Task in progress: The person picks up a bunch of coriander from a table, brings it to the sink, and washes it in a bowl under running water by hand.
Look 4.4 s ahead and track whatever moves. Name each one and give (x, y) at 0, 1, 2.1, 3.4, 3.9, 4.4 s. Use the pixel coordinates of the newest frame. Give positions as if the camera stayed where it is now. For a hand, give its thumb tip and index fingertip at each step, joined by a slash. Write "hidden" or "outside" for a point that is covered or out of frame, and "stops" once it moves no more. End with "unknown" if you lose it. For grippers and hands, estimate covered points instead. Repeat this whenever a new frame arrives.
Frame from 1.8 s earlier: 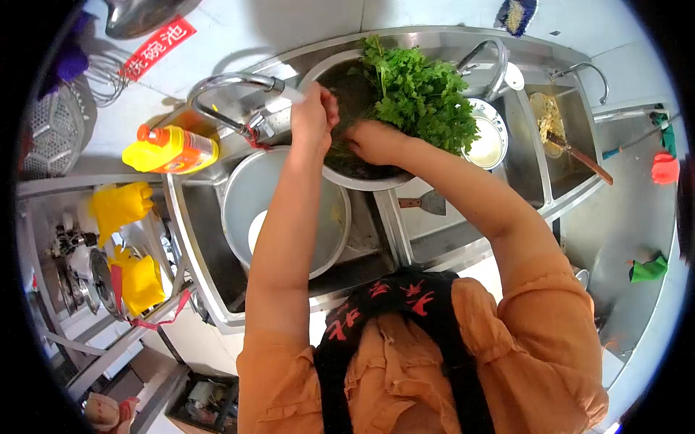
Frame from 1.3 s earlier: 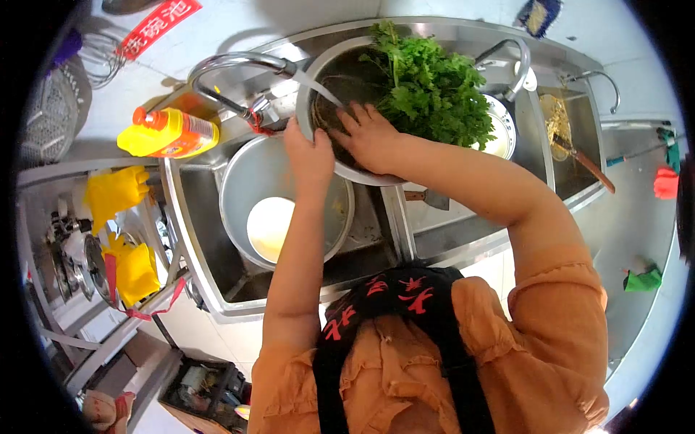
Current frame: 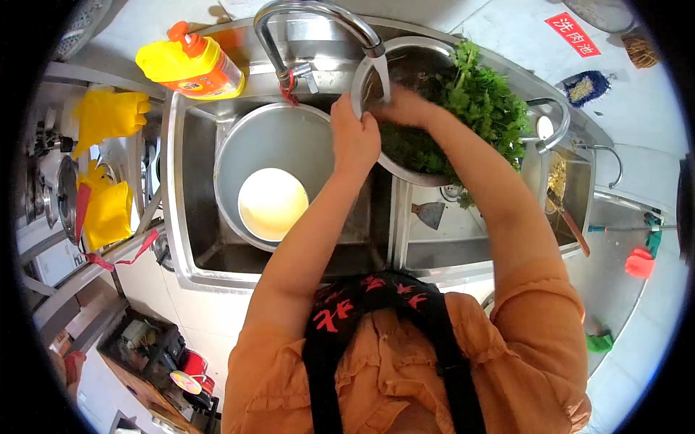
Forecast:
left hand: (366, 113)/(350, 90) (368, 113)/(352, 90) (369, 111)/(354, 91) (336, 109)/(335, 102) (316, 96)/(319, 93) (314, 98)/(317, 94)
right hand: (371, 110)/(374, 90) (388, 137)/(391, 105) (397, 143)/(392, 119) (401, 132)/(389, 107) (389, 118)/(386, 102) (388, 114)/(386, 100)

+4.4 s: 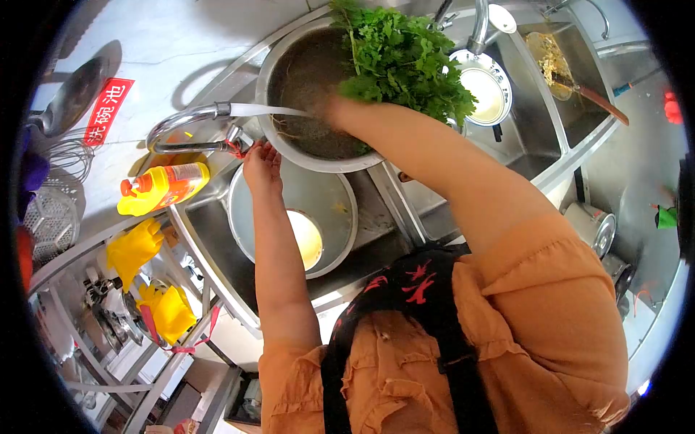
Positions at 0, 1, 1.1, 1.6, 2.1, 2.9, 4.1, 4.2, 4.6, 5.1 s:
bunch of green coriander: (391, 67) (394, 70) (394, 71) (395, 66) hidden hidden (487, 155) (481, 172) (487, 171) (476, 179)
round steel washing bowl: (331, 95) (331, 95) (331, 95) (331, 95) (331, 95) (356, 107) (460, 151) (449, 151) stops
left hand: (257, 146)/(259, 139) (259, 145)/(262, 137) (259, 145)/(261, 137) (259, 145)/(260, 137) (237, 139)/(235, 132) (347, 164)/(348, 168) (455, 184)/(449, 185) (437, 188)/(427, 182) (460, 168)/(431, 156) (444, 145)/(423, 164)

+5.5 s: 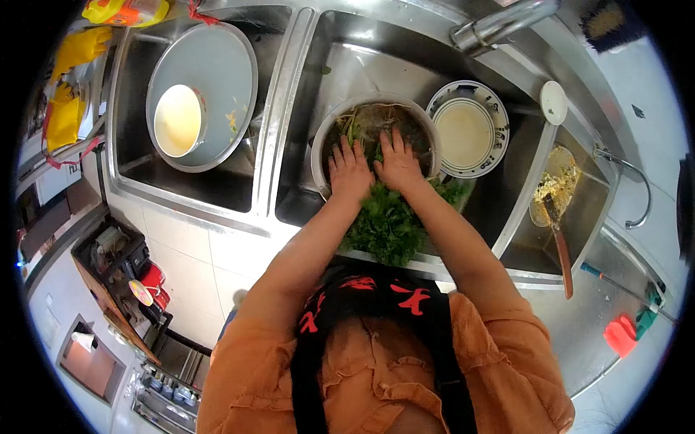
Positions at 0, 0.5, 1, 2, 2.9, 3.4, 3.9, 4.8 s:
bunch of green coriander: (380, 206) (379, 195) (388, 198) (384, 208) (375, 157) (374, 175) (381, 166) (381, 162)
left hand: (365, 170)/(352, 138) (361, 145)/(339, 145) (363, 158)/(328, 138) (389, 161)/(380, 168) (374, 177)/(356, 148) (364, 145)/(348, 140) (375, 173)/(362, 165) (361, 145)/(346, 121)
right hand: (379, 164)/(388, 133) (380, 140)/(394, 143) (396, 160)/(399, 143) (385, 172)/(390, 161) (384, 172)/(388, 141) (392, 152)/(400, 136) (379, 172)/(387, 163) (393, 118)/(413, 124)

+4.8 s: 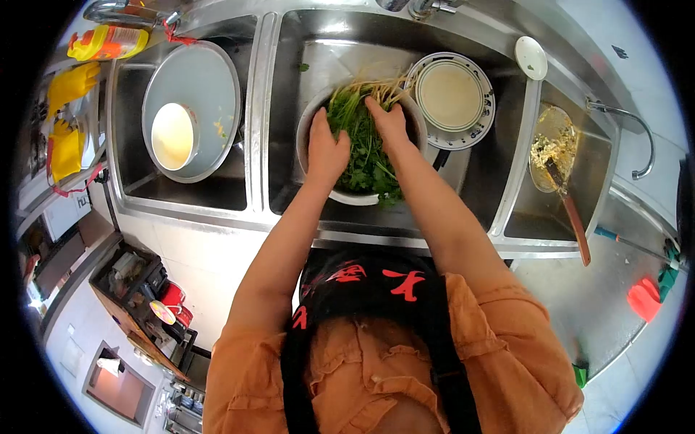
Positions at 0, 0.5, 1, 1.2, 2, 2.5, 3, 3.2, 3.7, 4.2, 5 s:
bunch of green coriander: (364, 143) (367, 150) (357, 151) (359, 156) (363, 143) (367, 147) (369, 145) (369, 149) (367, 157) (352, 174) (377, 169)
left hand: (340, 128)/(322, 109) (352, 123)/(340, 103) (335, 120)/(330, 108) (344, 127)/(339, 110) (332, 124)/(333, 98) (347, 103)/(333, 92) (345, 98)/(335, 87) (348, 99)/(339, 89) (288, 174)/(291, 167) (333, 166)/(331, 162) (355, 210)/(362, 151)
right hand: (369, 100)/(393, 104) (364, 123)/(358, 107) (360, 126)/(356, 106) (356, 126)/(356, 119) (378, 104)/(380, 101) (377, 107)/(375, 108) (369, 83)/(362, 79) (362, 95)/(354, 93) (449, 120)/(437, 117) (355, 158)/(351, 150) (373, 210)/(367, 199)

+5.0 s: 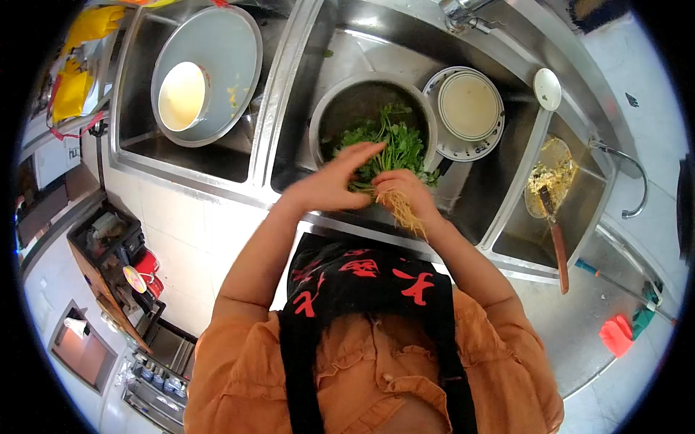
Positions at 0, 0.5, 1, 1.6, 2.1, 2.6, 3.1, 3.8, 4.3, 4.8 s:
bunch of green coriander: (391, 163) (390, 178) (385, 159) (376, 157) (373, 143) (370, 140) (381, 129) (369, 156) (375, 145) (379, 121)
left hand: (363, 199)/(381, 143) (399, 124)/(386, 124) (311, 81)/(315, 74) (375, 173)/(372, 133) (369, 152)/(361, 117) (377, 173)/(362, 118) (378, 152)/(371, 112) (374, 194)/(359, 137) (370, 150)/(363, 117) (367, 157)/(349, 111)
right hand: (379, 203)/(376, 190) (373, 229)/(367, 220) (385, 194)/(387, 186) (395, 162)/(396, 156) (391, 111)/(394, 103) (386, 140)/(381, 138) (397, 106)/(396, 104) (387, 157)/(376, 158) (391, 118)/(391, 119) (355, 149)/(359, 140)

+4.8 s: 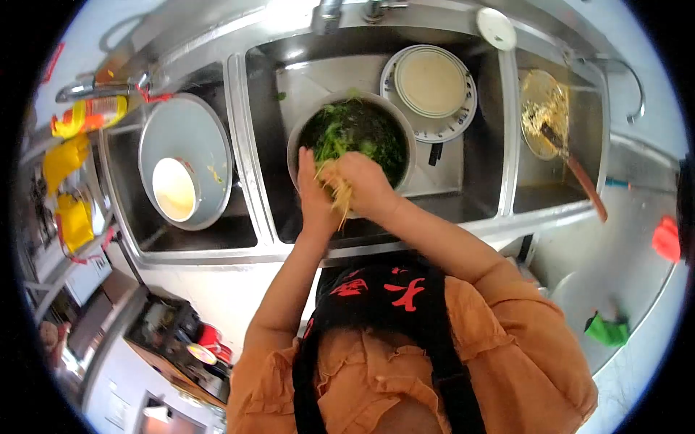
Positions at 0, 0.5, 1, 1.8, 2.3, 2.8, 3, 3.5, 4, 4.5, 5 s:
bunch of green coriander: (342, 146) (348, 232) (344, 171) (233, 226) (242, 243) (231, 252) (202, 243) (216, 231) (221, 217) (257, 202) (245, 229)
left hand: (350, 182)/(313, 150) (296, 244)/(253, 202) (287, 233)/(235, 187) (186, 258)/(166, 207) (176, 288)/(159, 233) (168, 292)/(151, 234) (138, 287)/(123, 233) (156, 264)/(144, 211) (199, 218)/(185, 161) (210, 228)/(209, 185) (194, 232)/(195, 185)
right hand: (330, 184)/(330, 175) (280, 384)/(278, 379) (310, 375)/(298, 338) (317, 134)/(310, 128) (292, 129)/(287, 129) (389, 112)/(405, 104) (391, 132)/(411, 105) (319, 188)/(328, 146) (335, 185)/(339, 170) (210, 232)/(232, 180) (184, 238)/(194, 171)

